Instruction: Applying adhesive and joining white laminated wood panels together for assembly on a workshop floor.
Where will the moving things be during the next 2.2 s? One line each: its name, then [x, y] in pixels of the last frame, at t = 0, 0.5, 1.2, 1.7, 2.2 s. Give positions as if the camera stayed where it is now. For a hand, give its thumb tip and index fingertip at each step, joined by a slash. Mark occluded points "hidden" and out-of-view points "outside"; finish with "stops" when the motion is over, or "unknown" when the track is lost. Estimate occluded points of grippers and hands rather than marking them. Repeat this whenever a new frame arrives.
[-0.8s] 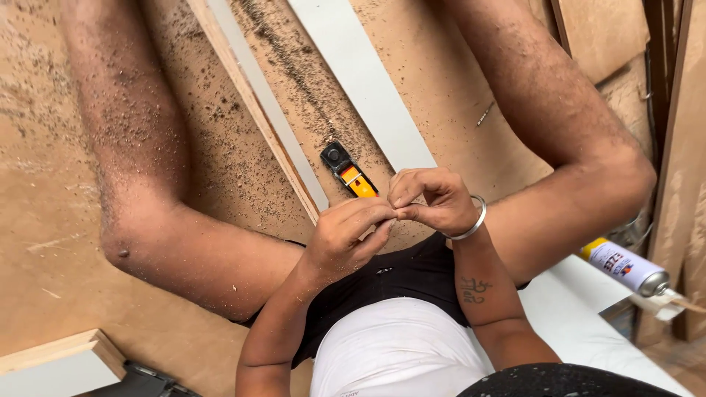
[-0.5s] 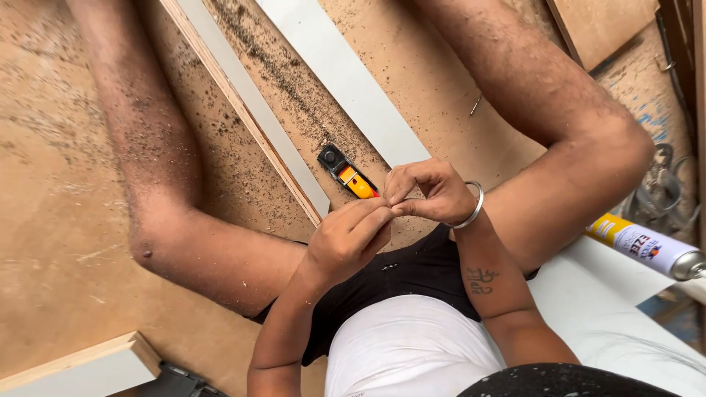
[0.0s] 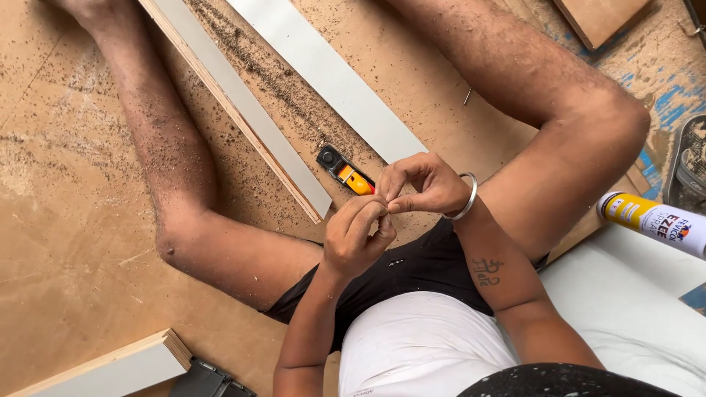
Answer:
left hand: [388, 212]/[383, 207] [370, 193]/[375, 186] [399, 286]/[402, 281] [428, 235]/[419, 232] [451, 168]/[448, 163]
right hand: [392, 212]/[396, 204] [395, 197]/[390, 194] [434, 225]/[396, 304] [462, 154]/[417, 237] [488, 81]/[451, 166]

